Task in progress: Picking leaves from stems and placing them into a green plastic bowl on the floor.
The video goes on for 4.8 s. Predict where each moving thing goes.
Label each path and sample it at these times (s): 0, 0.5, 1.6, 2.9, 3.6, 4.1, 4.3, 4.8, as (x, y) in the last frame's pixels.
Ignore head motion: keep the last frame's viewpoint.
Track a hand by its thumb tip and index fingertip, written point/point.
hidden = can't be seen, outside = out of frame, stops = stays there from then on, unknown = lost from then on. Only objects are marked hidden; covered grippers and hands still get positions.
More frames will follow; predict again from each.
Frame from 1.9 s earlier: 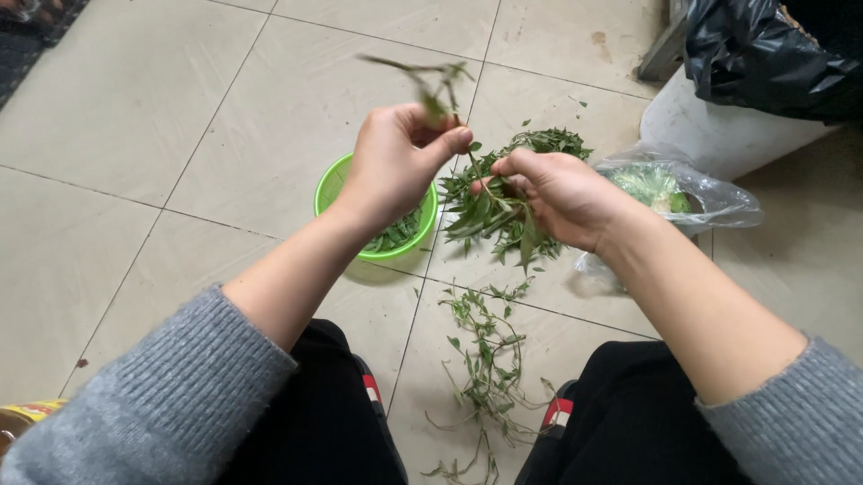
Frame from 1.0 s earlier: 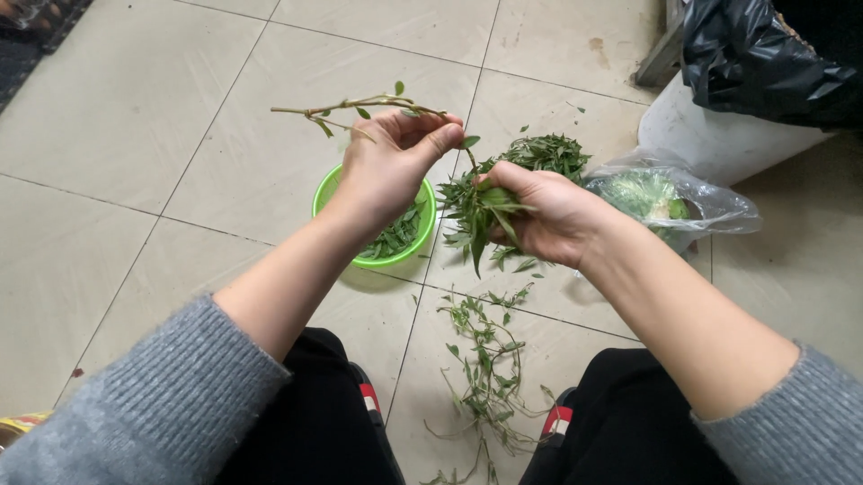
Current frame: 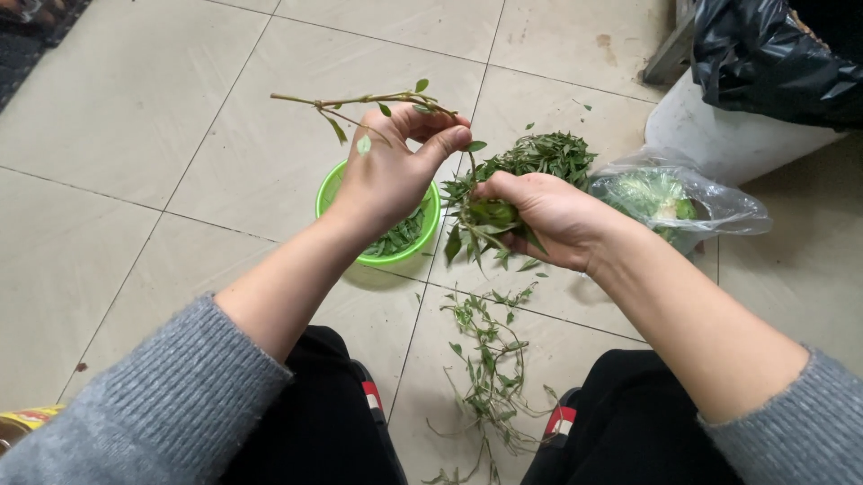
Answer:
long herb stem with small leaves: (431, 106) (449, 114) (472, 107) (401, 117) (311, 120) (298, 102) (296, 90) (292, 91)
handful of green herb leaves: (495, 216) (491, 211) (495, 220) (456, 209) hidden hidden hidden hidden
left hand: (468, 130)/(465, 128) (473, 123)/(464, 126) (449, 136)/(445, 141) (412, 126)/(399, 135) (307, 150)/(301, 150) (307, 130)/(302, 134) (308, 128)/(304, 132) (308, 123)/(305, 126)
right hand: (477, 192)/(489, 202) (477, 186)/(457, 195) (481, 185)/(461, 196) (442, 182)/(445, 187) (378, 162)/(398, 174) (364, 159)/(371, 132) (377, 144)/(374, 132) (381, 140)/(376, 136)

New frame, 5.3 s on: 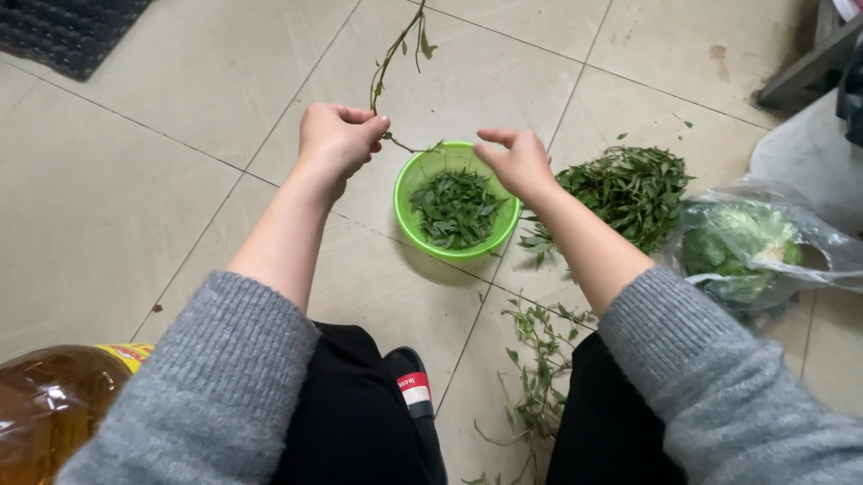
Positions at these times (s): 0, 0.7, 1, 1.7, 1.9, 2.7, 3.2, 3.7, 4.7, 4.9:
branching leafy herb stem: hidden hidden hidden (625, 177) (613, 230) (571, 212) (560, 212) (560, 196) (562, 179) (554, 162)
left hand: (381, 124)/(374, 123) (473, 247)/(465, 230) (478, 241)/(458, 228) (497, 231)/(484, 216) (495, 226)/(483, 211) (556, 180)/(556, 194) (562, 189)/(567, 183) (573, 190)/(561, 186) (574, 182)/(565, 174) (561, 160)/(553, 154)
right hand: (473, 145)/(481, 136) (632, 233)/(634, 235) (531, 222)/(532, 218) (678, 160)/(668, 138) (657, 217)/(642, 202) (637, 281)/(621, 262) (608, 299)/(588, 276) (611, 235)/(601, 228) (601, 205)/(600, 201) (609, 206)/(606, 198)

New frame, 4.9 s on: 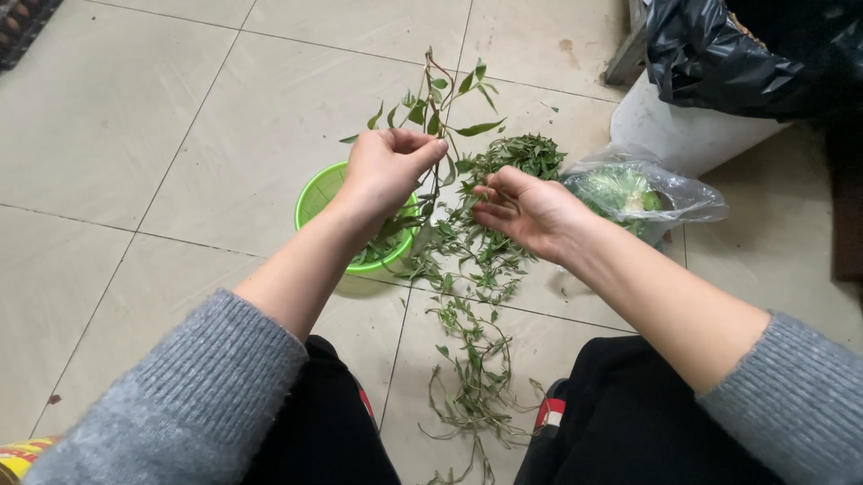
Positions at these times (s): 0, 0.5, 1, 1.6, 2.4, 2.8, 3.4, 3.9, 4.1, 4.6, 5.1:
branching leafy herb stem: (438, 155) (451, 154) (455, 153) (454, 154) (452, 162) (453, 165) (444, 181) (448, 189) (438, 188) (317, 151) (331, 167)
left hand: (443, 152)/(437, 149) (445, 164)/(442, 161) (450, 168)/(447, 168) (450, 171)/(445, 171) (442, 178)/(440, 174) (444, 179)/(442, 175) (450, 168)/(444, 167) (452, 173)/(450, 174) (445, 160)/(443, 161) (309, 145)/(307, 149) (329, 165)/(327, 168)
right hand: (491, 184)/(490, 179) (464, 168)/(468, 180) (458, 191)/(457, 193) (459, 190)/(461, 197) (476, 161)/(469, 164) (467, 178)/(466, 180) (494, 144)/(488, 140) (478, 146)/(480, 146) (494, 138)/(502, 147) (414, 131)/(414, 137) (366, 140)/(368, 134)

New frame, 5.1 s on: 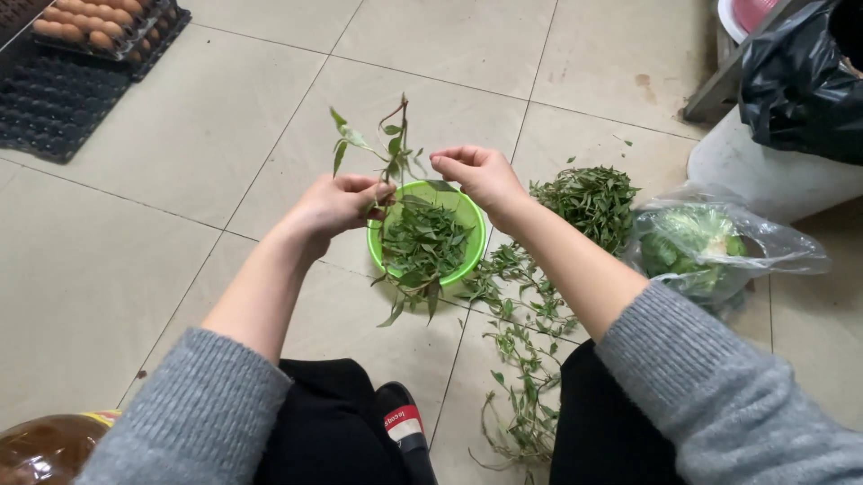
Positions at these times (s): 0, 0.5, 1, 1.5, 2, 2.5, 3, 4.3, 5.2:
branching leafy herb stem: (391, 189) (414, 183) (421, 188) (423, 186) (423, 186) (423, 186) (424, 191) (401, 196) (427, 194)
left hand: (390, 187)/(387, 189) (411, 179)/(411, 183) (419, 182)/(419, 186) (423, 180)/(422, 190) (419, 180)/(419, 192) (421, 180)/(420, 192) (427, 184)/(420, 192) (397, 190)/(396, 192) (424, 201)/(423, 193)
right hand: (427, 165)/(429, 157) (443, 184)/(442, 177) (516, 143)/(517, 150) (496, 123)/(491, 118) (459, 183)/(455, 180) (462, 180)/(457, 181) (486, 156)/(483, 153) (417, 182)/(420, 191) (433, 176)/(430, 193)

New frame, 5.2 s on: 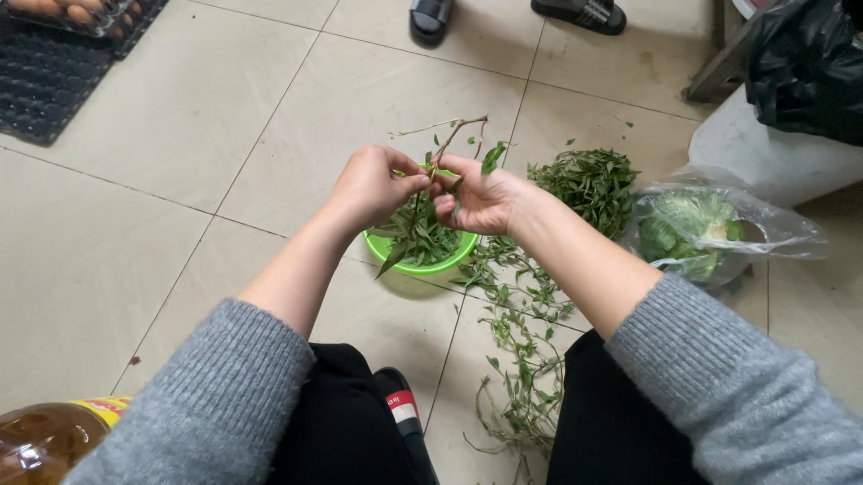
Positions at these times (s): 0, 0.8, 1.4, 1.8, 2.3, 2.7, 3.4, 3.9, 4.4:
branching leafy herb stem: (426, 178) (426, 169) (416, 176) (391, 165) (385, 165) (390, 168) (385, 161) (382, 162) (366, 167)
left hand: (423, 186)/(423, 178) (423, 172)/(424, 166) (414, 165)/(415, 164) (385, 152)/(385, 150) (381, 163)/(380, 161) (384, 165)/(385, 162) (378, 161)/(379, 158) (377, 161)/(379, 159) (359, 162)/(361, 161)
right hand: (433, 160)/(430, 178) (449, 141)/(443, 145) (454, 151)/(457, 157) (473, 166)/(479, 172) (480, 103)/(473, 105) (435, 163)/(435, 159) (467, 144)/(454, 148) (447, 176)/(451, 178) (479, 164)/(482, 169)

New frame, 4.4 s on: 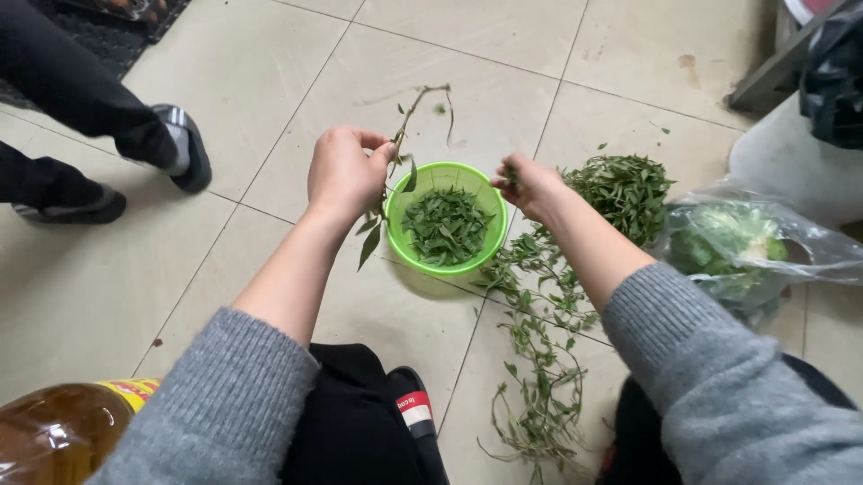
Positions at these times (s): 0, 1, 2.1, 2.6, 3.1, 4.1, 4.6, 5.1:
branching leafy herb stem: (392, 159) (389, 132) (485, 96) (520, 120) (516, 130) (524, 148) (522, 151) (575, 181)
left hand: (385, 154)/(387, 153) (382, 134)/(387, 132) (480, 75)/(485, 84) (519, 95)/(523, 103) (511, 94)/(513, 103) (527, 116)/(526, 126) (531, 119)/(531, 127) (571, 152)/(575, 161)
right hand: (506, 160)/(509, 166) (507, 193)/(508, 192) unknown

